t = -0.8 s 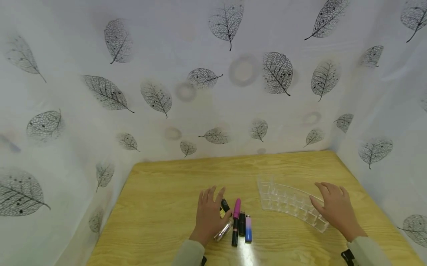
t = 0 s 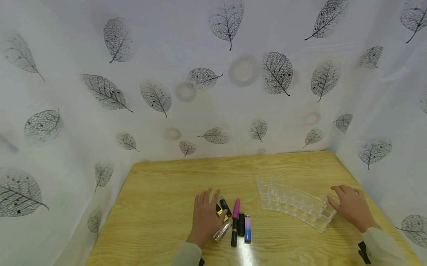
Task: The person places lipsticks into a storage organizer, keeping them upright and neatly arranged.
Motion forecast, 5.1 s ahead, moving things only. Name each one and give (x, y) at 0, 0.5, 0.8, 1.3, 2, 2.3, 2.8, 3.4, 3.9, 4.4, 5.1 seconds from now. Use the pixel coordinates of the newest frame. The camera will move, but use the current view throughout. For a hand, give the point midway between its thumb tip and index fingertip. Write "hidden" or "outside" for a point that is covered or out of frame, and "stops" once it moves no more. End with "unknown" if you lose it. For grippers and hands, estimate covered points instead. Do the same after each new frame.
left hand: (223, 200) (220, 200) (219, 201) (218, 203) (214, 208) (212, 208) (211, 210) (210, 212) (210, 213) (208, 213) (204, 217)
right hand: (330, 194) (325, 194) (320, 192) stops

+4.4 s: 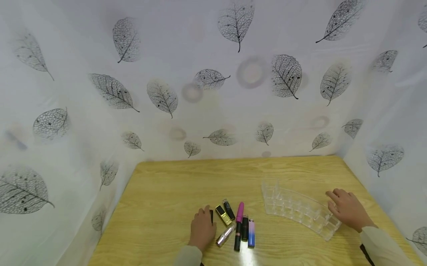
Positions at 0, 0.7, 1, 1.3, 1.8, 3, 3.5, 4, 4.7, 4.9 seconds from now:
black round lipstick: (211, 218) (209, 218) (209, 218) (207, 213) (207, 203) (222, 195) (243, 190) (260, 185) (270, 186) (271, 186)
left hand: (212, 216) (208, 219) (208, 220) (207, 216) (208, 203) (223, 193) (244, 188) (263, 184) (272, 185) (273, 186)

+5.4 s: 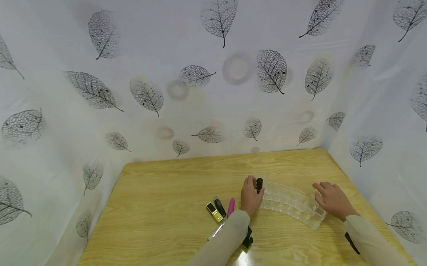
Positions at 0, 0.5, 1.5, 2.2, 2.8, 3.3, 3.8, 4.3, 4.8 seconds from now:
left hand: (261, 186) (262, 188) (261, 188) (253, 193) (230, 206) (214, 209) stops

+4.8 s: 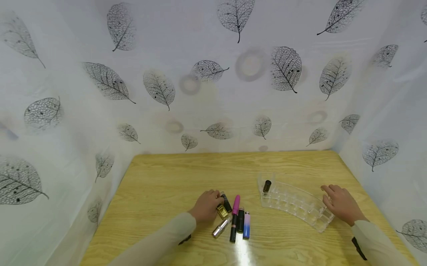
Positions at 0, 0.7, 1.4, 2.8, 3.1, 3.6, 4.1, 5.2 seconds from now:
gold and black square lipstick: (221, 209) (219, 210) (219, 211) (214, 194) (213, 197) (211, 210) (219, 202) (248, 183)
left hand: (218, 206) (218, 206) (217, 211) (215, 197) (214, 199) (211, 209) (219, 203) (248, 185)

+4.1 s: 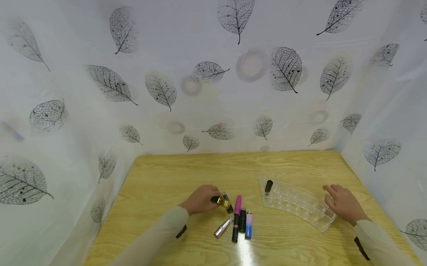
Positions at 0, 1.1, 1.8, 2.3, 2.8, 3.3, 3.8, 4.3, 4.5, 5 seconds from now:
gold and black square lipstick: (221, 202) (249, 182) (251, 184) (252, 184) (251, 184) (250, 185) (251, 184) (257, 179) (255, 179) (254, 184)
left hand: (221, 203) (250, 184) (253, 185) (253, 186) (252, 186) (252, 186) (252, 185) (248, 179) stops
right hand: (324, 192) (324, 192) (320, 181) (267, 180) (255, 182) (259, 183) (256, 186) (261, 180) (260, 181) (255, 185)

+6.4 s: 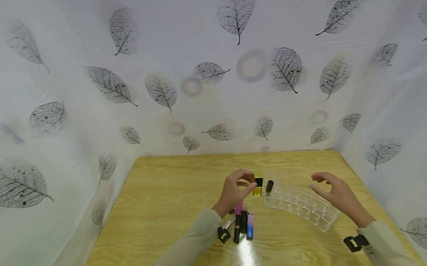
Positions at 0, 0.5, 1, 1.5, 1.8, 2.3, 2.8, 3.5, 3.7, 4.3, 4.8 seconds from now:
gold and black square lipstick: (258, 185) (265, 184) (272, 183) (277, 184) (281, 183) (283, 182) (284, 184) (281, 186) (280, 185) (279, 189) (279, 189)
left hand: (256, 180) (263, 179) (270, 178) (276, 178) (281, 178) (283, 180) (284, 182) (281, 184) stops
right hand: (311, 183) (328, 193) (325, 200) (324, 198) stops

